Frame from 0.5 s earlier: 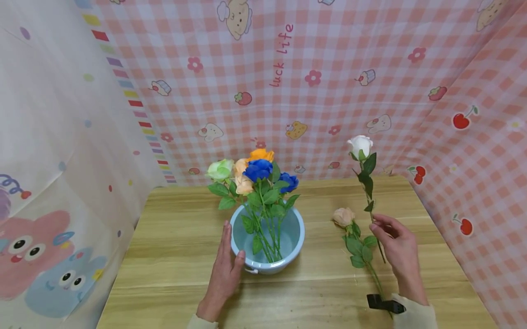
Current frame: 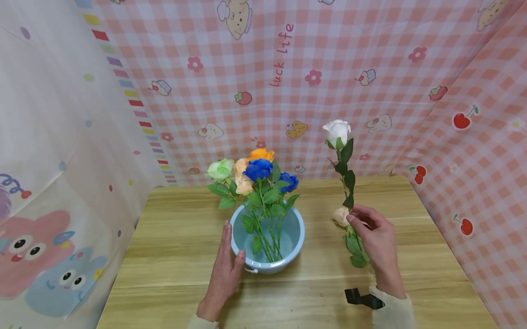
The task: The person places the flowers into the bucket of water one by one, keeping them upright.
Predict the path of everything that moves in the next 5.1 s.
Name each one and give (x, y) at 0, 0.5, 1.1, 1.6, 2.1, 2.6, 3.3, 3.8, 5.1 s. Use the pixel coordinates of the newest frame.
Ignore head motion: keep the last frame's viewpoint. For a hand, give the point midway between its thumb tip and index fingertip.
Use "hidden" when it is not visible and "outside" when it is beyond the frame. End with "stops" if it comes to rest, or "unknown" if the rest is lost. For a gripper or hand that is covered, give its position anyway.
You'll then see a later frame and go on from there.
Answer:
white rose: (345, 174) (309, 167) (257, 171) (241, 183) (239, 189) stops
right hand: (344, 209) (315, 206) (273, 209) (257, 216) (258, 223) (259, 221) (310, 212) (353, 221) (372, 255)

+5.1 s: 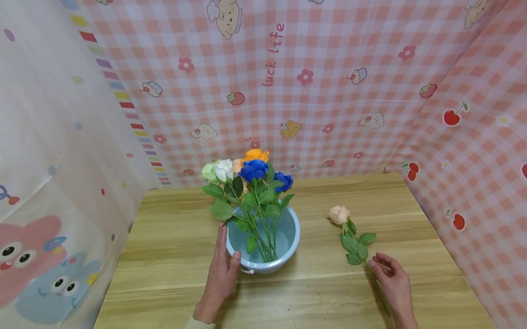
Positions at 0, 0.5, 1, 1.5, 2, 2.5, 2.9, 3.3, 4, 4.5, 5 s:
peach rose: (356, 248) (356, 248) (355, 249) (355, 246) (358, 233) (359, 224) (353, 215) (333, 205) (311, 189) (295, 185) (273, 189)
right hand: (367, 253) (364, 259) (363, 262) (361, 259) (362, 249) (359, 238) (352, 232) (335, 224) (313, 210) (298, 207) (281, 208)

